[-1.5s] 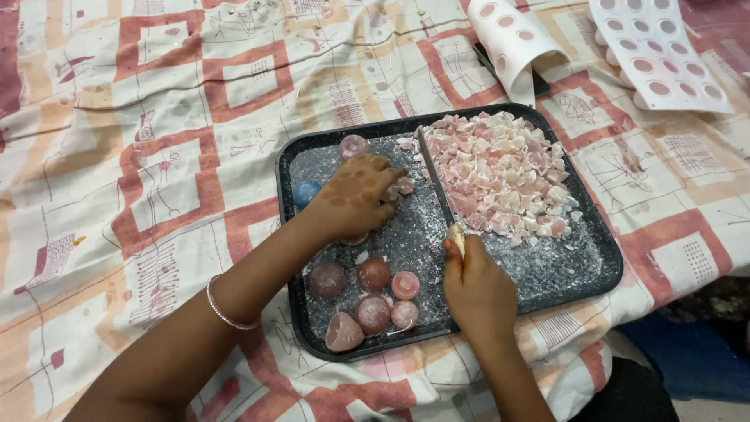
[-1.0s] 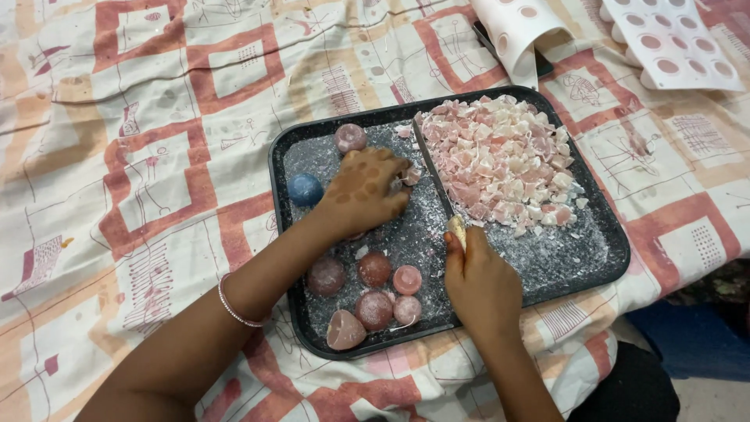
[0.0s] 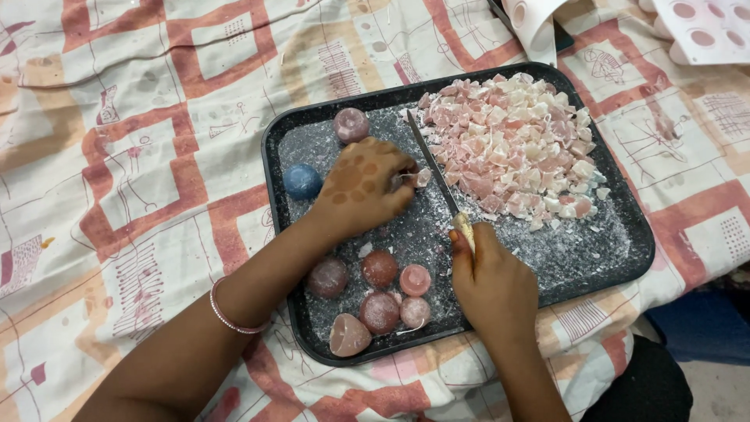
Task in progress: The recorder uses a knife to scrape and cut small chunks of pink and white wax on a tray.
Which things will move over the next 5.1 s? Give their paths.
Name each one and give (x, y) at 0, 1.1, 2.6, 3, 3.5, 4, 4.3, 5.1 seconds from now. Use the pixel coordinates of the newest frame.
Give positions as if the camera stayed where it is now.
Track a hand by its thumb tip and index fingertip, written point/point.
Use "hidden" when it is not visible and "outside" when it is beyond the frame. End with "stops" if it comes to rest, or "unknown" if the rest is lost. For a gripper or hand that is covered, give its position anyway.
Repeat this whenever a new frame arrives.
knife with cream handle: (449, 197) (445, 204) (444, 203) (442, 206) (442, 201) (436, 198) (428, 195) (464, 176)
pink wax fragment with wick: (420, 177) (410, 177) (408, 174) (415, 175) (409, 182) (409, 182) (409, 182) (403, 187)
left hand: (410, 186)/(409, 170) (410, 185)/(405, 172) (413, 187)/(404, 173) (413, 184)/(403, 173) (485, 92)/(427, 85) (485, 110)/(421, 90) (493, 101)/(431, 93) (395, 199)/(391, 170)
right hand: (455, 234)/(472, 246) (453, 235)/(470, 250) (454, 237)/(467, 249) (452, 246)/(470, 256) (455, 244)/(472, 252) (452, 237)/(467, 245) (438, 238)/(455, 248) (469, 225)/(464, 245)

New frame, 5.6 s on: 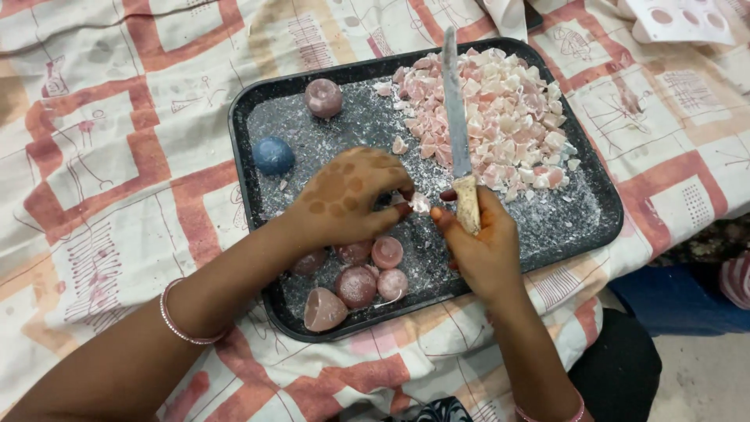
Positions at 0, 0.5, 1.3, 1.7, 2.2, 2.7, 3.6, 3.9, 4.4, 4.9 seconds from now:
knife with cream handle: (459, 143) (446, 156) (433, 167) (470, 153) (497, 154) (452, 160) (449, 162) (440, 169) stops
pink wax fragment with wick: (416, 204) (414, 193) (419, 201) (442, 197) (468, 185) (431, 199) (434, 198) (433, 200) (431, 205) (426, 201)
left hand: (402, 212)/(404, 196) (404, 210)/(400, 191) (407, 214)/(415, 199) (407, 212)/(420, 198) (419, 209)/(417, 186) (415, 212)/(420, 184) (413, 215)/(416, 202) (409, 213)/(414, 200) (400, 200)/(407, 196) (414, 214)/(425, 192)
right hand: (436, 211)/(443, 205) (435, 213)/(442, 204) (422, 216)/(426, 202) (441, 207)/(455, 192) (459, 192)/(475, 184) (432, 218)/(438, 199) (436, 210)/(438, 197) (431, 213)/(431, 205) (427, 216)/(431, 213) (426, 217)/(427, 199)

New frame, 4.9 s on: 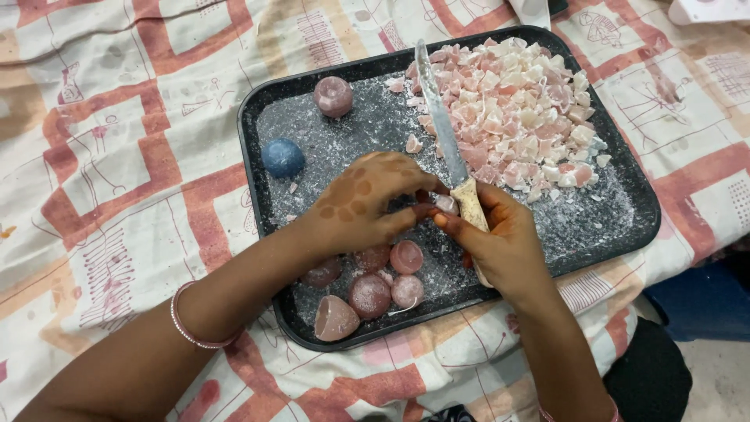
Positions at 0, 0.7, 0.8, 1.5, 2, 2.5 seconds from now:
knife with cream handle: (455, 163) (467, 161) (464, 161) (452, 194) (470, 241) (466, 213)
pink wax fragment with wick: (444, 204) (398, 160) (398, 160) (397, 155) (394, 150) (399, 156)
left hand: (430, 215)/(442, 192) (390, 174)/(390, 160) (391, 176)/(390, 158) (395, 166)/(384, 156) (385, 161)/(381, 148) (392, 167)/(386, 153)
right hand: (443, 218)/(444, 198) (460, 201)/(458, 193) (460, 201)/(456, 197) (467, 236)/(474, 195) (502, 296)/(505, 254) (482, 255)/(490, 219)

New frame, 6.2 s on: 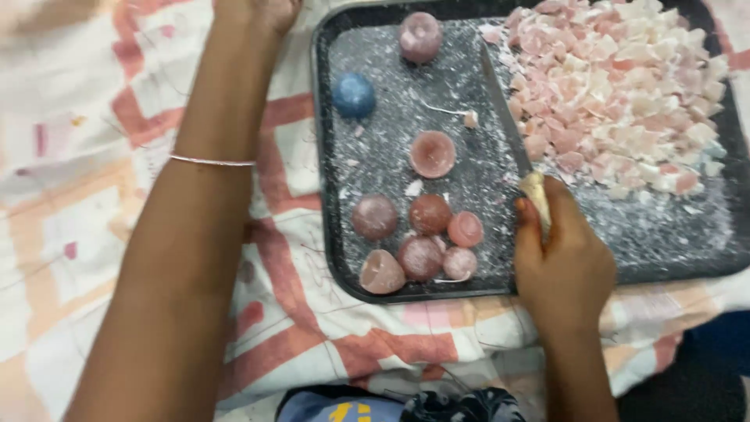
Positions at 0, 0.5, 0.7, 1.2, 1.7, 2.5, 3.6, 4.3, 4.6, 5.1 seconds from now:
knife with cream handle: (520, 155) (532, 165) (530, 168) (600, 152) outside (661, 218) (538, 227) (536, 222) (535, 218) (516, 172)
pale pink wax chunk: hidden hidden hidden (480, 125) (495, 141) (522, 169) (508, 160) (504, 143) (503, 140) (483, 106)
right hand: (526, 203)/(545, 179) (533, 207)/(550, 188) (533, 213)/(549, 191) (585, 223)/(584, 202) (712, 272)/(707, 252) (641, 286)/(649, 262) (536, 282)/(563, 239) (534, 277)/(562, 227) (531, 271)/(561, 220) (511, 226)/(543, 185)

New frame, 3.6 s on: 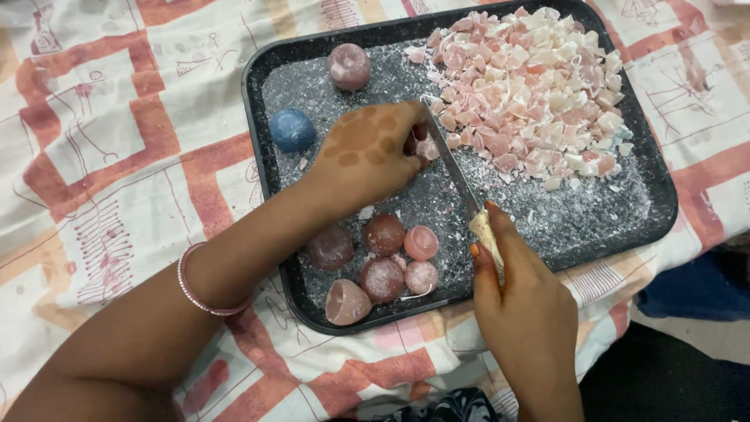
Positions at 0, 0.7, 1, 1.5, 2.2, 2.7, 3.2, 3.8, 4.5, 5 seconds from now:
knife with cream handle: (470, 203) (466, 199) (467, 196) (443, 160) (450, 147) (445, 150) (436, 157) (435, 150) (430, 154) (420, 153)
pale pink wax chunk: (427, 148) (422, 134) (421, 133) (398, 107) (404, 111) (409, 109) (399, 111) (402, 124) stops
left hand: (418, 158)/(418, 135) (427, 151)/(413, 125) (427, 154)/(409, 129) (403, 124)/(397, 97) (415, 125)/(408, 93) (408, 127)/(404, 100) (402, 127)/(394, 113) (444, 36)/(413, 29) (484, 33)/outside (484, 51)/(406, 5)
right hand: (478, 251)/(493, 209) (475, 247)/(488, 199) (472, 243)/(488, 194) (448, 207)/(467, 167) (455, 198)/(470, 171) (450, 201)/(467, 158) (443, 202)/(456, 156) (447, 206)/(456, 160) (443, 212)/(449, 163) (432, 208)/(439, 160)

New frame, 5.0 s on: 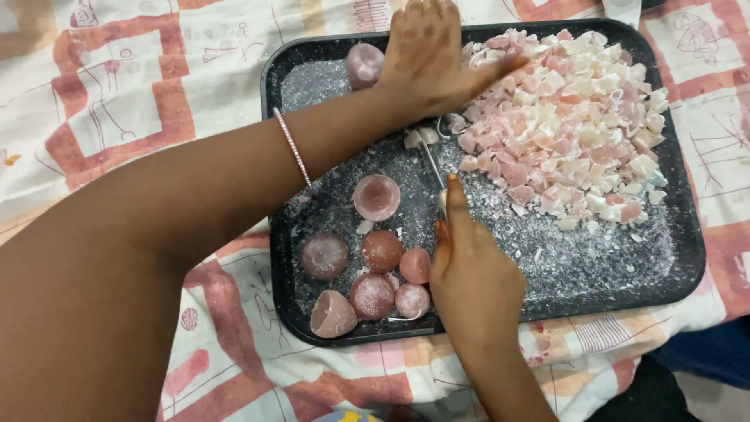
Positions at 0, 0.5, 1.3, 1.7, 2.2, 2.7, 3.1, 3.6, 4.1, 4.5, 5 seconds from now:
knife with cream handle: (435, 170) (443, 169) (559, 161) (612, 164) (598, 161) (590, 161) (589, 161) (586, 162) (593, 167) (599, 160) (405, 230)
mauve wax dome: (366, 66) (366, 66) (366, 69) (367, 70) (408, 109) (407, 136) (417, 145) (429, 149) (442, 154) stops
left hand: (519, 70)/(445, 13) (525, 34)/(452, 12) (413, 98)/(414, 85) (360, 95)/(361, 45) (390, 107)/(385, 85) (415, 154)/(411, 104) (420, 174)/(427, 119) (434, 174)/(442, 119) (414, 129)/(434, 107) outside/(387, 21) outside/(400, 30)
right hand: (440, 228)/(454, 179) (448, 226)/(462, 176) (561, 211)/(585, 172) (588, 215)/(635, 179) (581, 214)/(620, 183) (576, 213)/(611, 182) (575, 213)/(612, 180) (571, 214)/(608, 183) (577, 214)/(616, 187) (581, 215)/(619, 189) (434, 280)/(446, 231)

